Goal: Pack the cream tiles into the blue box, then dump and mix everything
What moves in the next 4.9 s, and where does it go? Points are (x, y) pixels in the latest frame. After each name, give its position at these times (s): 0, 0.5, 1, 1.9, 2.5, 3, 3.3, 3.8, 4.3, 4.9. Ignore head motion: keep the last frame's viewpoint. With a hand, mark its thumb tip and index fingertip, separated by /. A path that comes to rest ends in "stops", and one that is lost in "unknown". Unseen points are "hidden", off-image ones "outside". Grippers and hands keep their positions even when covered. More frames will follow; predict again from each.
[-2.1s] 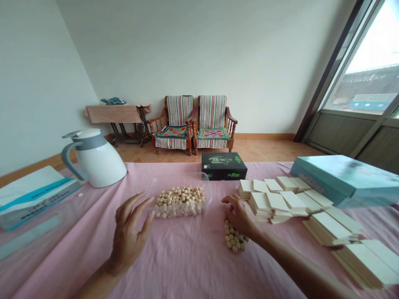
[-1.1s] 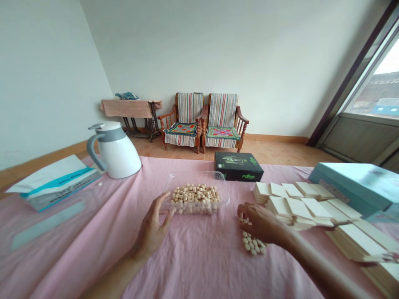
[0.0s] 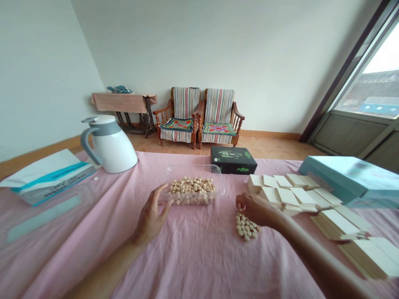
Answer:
right hand: (247, 208)/(240, 210) (242, 205)/(238, 205) (224, 169)/(222, 168) (215, 164)/(216, 162) (234, 181)/(234, 182) (238, 223)/(232, 226) (222, 190)/(219, 189) (246, 211)/(242, 213) (226, 185)/(222, 183) (252, 212)/(249, 216)

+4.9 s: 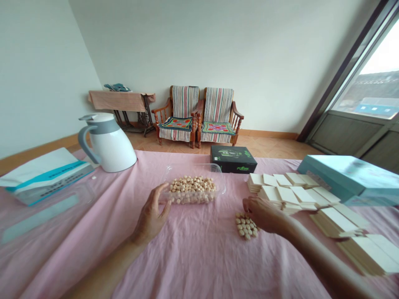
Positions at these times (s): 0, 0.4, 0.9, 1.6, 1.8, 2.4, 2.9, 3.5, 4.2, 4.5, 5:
right hand: (252, 211)/(249, 214) (246, 201)/(240, 201) (230, 195)/(229, 199) (240, 217)/(234, 217) (241, 215)/(234, 216) (220, 187)/(216, 188) (243, 232)/(236, 233) (225, 187)/(220, 184) (247, 203)/(241, 204) (226, 181)/(221, 177) (257, 211)/(251, 213)

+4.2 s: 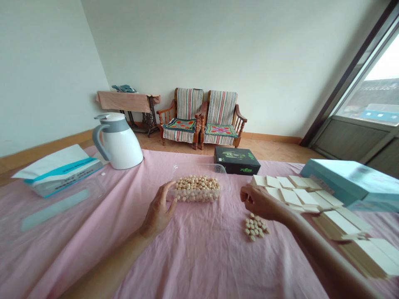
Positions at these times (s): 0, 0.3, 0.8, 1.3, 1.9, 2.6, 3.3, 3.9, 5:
left hand: (174, 198)/(174, 182) (174, 198)/(174, 182) (174, 198)/(174, 182) (174, 199)/(175, 182) (174, 199)/(174, 182) (174, 199)/(174, 182) (174, 199)/(174, 182) (174, 199)/(174, 182) (176, 198)/(165, 176)
right hand: (250, 203)/(245, 203) (232, 180)/(227, 176) (260, 211)/(254, 213) (232, 183)/(227, 179) (257, 211)/(251, 212) (251, 219)/(246, 219) (246, 212)/(239, 213) (252, 228)/(244, 225) (253, 203)/(249, 208)

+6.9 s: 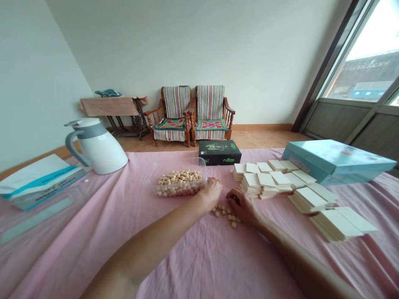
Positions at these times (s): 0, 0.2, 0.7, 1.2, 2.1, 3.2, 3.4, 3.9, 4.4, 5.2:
left hand: (214, 187)/(217, 188) (218, 191)/(221, 191) (203, 184)/(208, 180) (211, 207)/(212, 208) (217, 207)/(216, 209) (207, 192)/(207, 192) (191, 173)/(192, 167) (218, 210)/(217, 213) (198, 179)/(202, 171) (199, 178)/(203, 172)

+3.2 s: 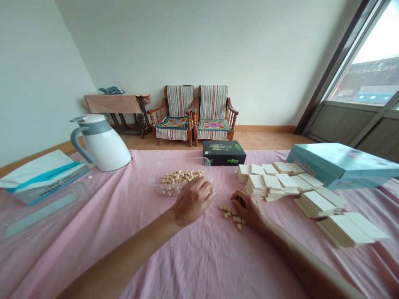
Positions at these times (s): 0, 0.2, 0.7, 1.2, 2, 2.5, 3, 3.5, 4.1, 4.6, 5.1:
left hand: (213, 192)/(213, 193) (198, 172)/(198, 166) (223, 211)/(222, 214) (205, 178)/(209, 171) (206, 178)/(209, 172) (228, 213)/(234, 211) (206, 180)/(211, 176) (231, 220)/(233, 218) (205, 178)/(209, 173) (235, 228)/(234, 224) (200, 173)/(203, 166)

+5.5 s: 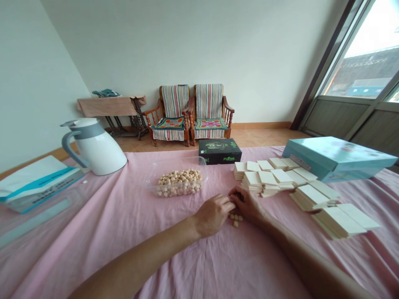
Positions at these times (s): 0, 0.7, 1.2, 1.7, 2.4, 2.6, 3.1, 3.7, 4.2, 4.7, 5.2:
small round wooden bead: (232, 216) (232, 216) (227, 206) hidden hidden hidden hidden hidden hidden hidden hidden
small round wooden bead: (236, 223) (236, 223) (236, 223) (236, 223) (211, 180) hidden hidden hidden hidden hidden hidden
left hand: (232, 214)/(235, 215) (215, 188)/(219, 186) (229, 208)/(229, 209) (232, 211)/(230, 209) (212, 184)/(213, 182) (218, 187)/(220, 186) (236, 217)/(235, 218) (241, 228)/(244, 224) (214, 185)/(218, 184) (175, 187)/(186, 178) (113, 188)/(123, 180)

